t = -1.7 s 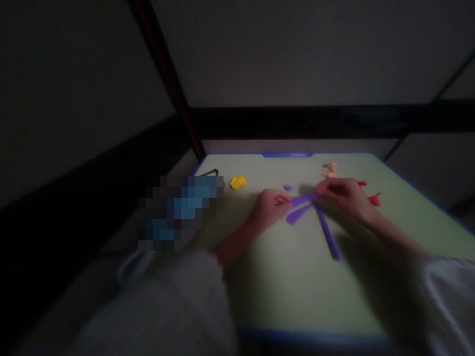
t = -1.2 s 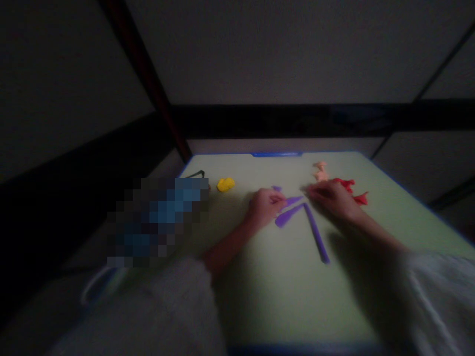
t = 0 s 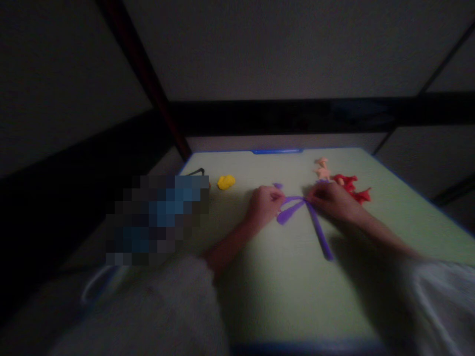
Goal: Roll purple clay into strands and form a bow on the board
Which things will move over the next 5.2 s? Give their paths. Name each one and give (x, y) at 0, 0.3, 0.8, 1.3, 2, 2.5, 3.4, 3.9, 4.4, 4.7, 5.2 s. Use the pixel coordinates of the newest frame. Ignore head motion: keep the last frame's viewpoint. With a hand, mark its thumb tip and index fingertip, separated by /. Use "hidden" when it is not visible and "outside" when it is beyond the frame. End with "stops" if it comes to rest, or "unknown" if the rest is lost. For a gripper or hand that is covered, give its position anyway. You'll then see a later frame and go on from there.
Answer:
purple clay bow of joined strands: (302, 206) (302, 206) (302, 206) (308, 208) (305, 206) (303, 206) (302, 206) (294, 185) (285, 173) stops
left hand: (282, 200)/(286, 203) (274, 198)/(279, 201) (267, 194)/(272, 197) (301, 229)/(300, 198) (296, 221)/(293, 191) (272, 191)/(273, 177) (264, 185)/(265, 175) (252, 175)/(258, 179) (249, 175)/(255, 179) (253, 180)/(258, 182) (269, 175)/(266, 174)
right hand: (309, 198)/(309, 203) (309, 198)/(310, 203) (311, 199)/(313, 209) (315, 205)/(309, 211) (313, 201)/(310, 208) (309, 200)/(310, 205) (308, 197)/(308, 198) (298, 170)/(299, 170) (289, 160)/(292, 160) (294, 165)/(298, 170) (297, 171)/(294, 171)

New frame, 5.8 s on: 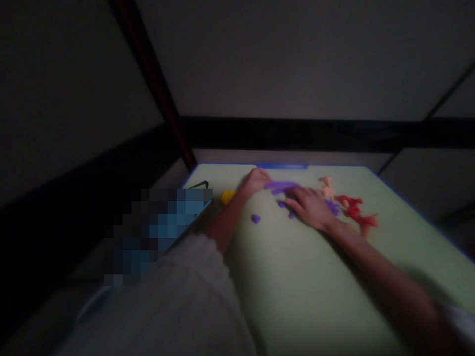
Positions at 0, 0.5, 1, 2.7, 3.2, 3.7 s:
small piece of purple clay: (255, 219) (255, 219) (255, 219) hidden hidden (270, 227)
left hand: (270, 183)/(269, 180) (265, 181)/(267, 179) (258, 181)/(264, 180) (265, 212)/(268, 213) (271, 209)/(267, 209) (275, 228)/(272, 224)
right hand: (286, 200)/(286, 197) (290, 194)/(292, 190) (299, 185)/(299, 183) unknown

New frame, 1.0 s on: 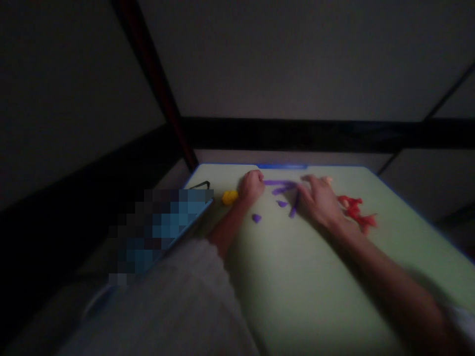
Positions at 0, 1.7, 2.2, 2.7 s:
small piece of purple clay: (256, 218) hidden hidden (270, 227)
left hand: (259, 181)/(265, 180) (265, 212)/(269, 213) (271, 209)/(268, 208) (275, 228)/(273, 223)

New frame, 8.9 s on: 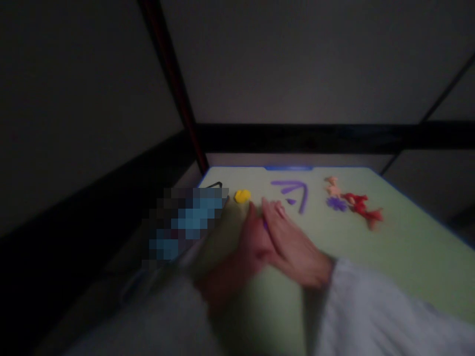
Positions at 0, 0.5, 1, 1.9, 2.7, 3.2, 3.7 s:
small piece of purple clay: (265, 224) hidden hidden (282, 225) (284, 228) (284, 222) (288, 221)
left hand: (249, 200)/(273, 196) (266, 203)/(276, 192) (257, 201)/(261, 183) (288, 223)/(287, 215) (289, 226)/(281, 207) (287, 224)/(277, 202) (290, 228)/(281, 205)
right hand: (250, 270)/(256, 210) (261, 241)/(266, 197) (263, 244)/(270, 202) (283, 249)/(277, 207) (281, 242)/(275, 216) (286, 235)/(280, 214) (292, 215)/(286, 220)

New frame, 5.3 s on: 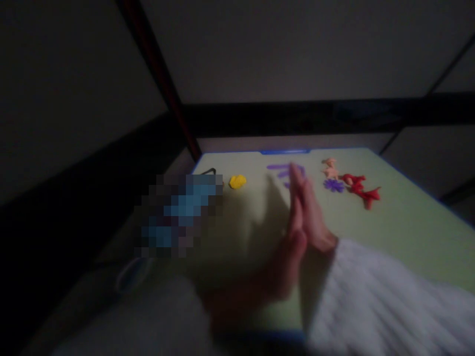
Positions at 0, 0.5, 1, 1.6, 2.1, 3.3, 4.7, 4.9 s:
small piece of purple clay: hidden (303, 201) (293, 203) (282, 205) (282, 208) (284, 202) hidden (265, 213)
left hand: (299, 218)/(302, 192) (308, 231)/(311, 207) (300, 214)/(300, 198) (288, 209)/(285, 198) (286, 210)/(281, 193) (279, 201)/(277, 218) (308, 243)/(297, 205) (306, 259)/(290, 215)
right hand: (303, 181)/(291, 162) (319, 171)/(308, 152) (305, 185)/(301, 161) (289, 215)/(277, 184) (279, 228)/(273, 193) (284, 205)/(282, 213) (299, 183)/(297, 183) (297, 185)/(295, 186)

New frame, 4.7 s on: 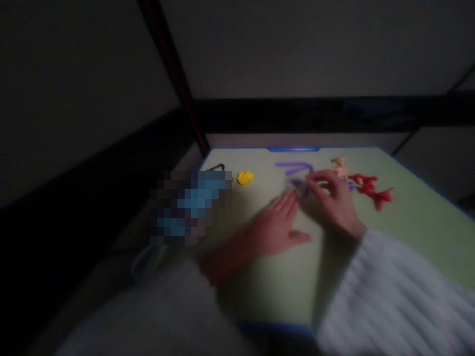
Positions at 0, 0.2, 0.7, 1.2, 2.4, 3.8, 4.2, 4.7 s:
small piece of purple clay: hidden (271, 210) (271, 211) (291, 221) (273, 214) (290, 208) (294, 205) (295, 208)
left hand: (314, 241)/(304, 203) (312, 256)/(296, 212) (307, 267)/(293, 217) (307, 263)/(294, 212) (323, 272)/(309, 218) (283, 207)/(280, 209) (285, 201)/(282, 209) (288, 207)/(282, 214)
right hand: (307, 181)/(305, 181) (305, 183)/(302, 184) (302, 186)/(299, 186) (300, 188)/(297, 188) (300, 189)/(296, 189) (282, 213)/(279, 209) (288, 208)/(280, 204) (287, 210)/(279, 208)

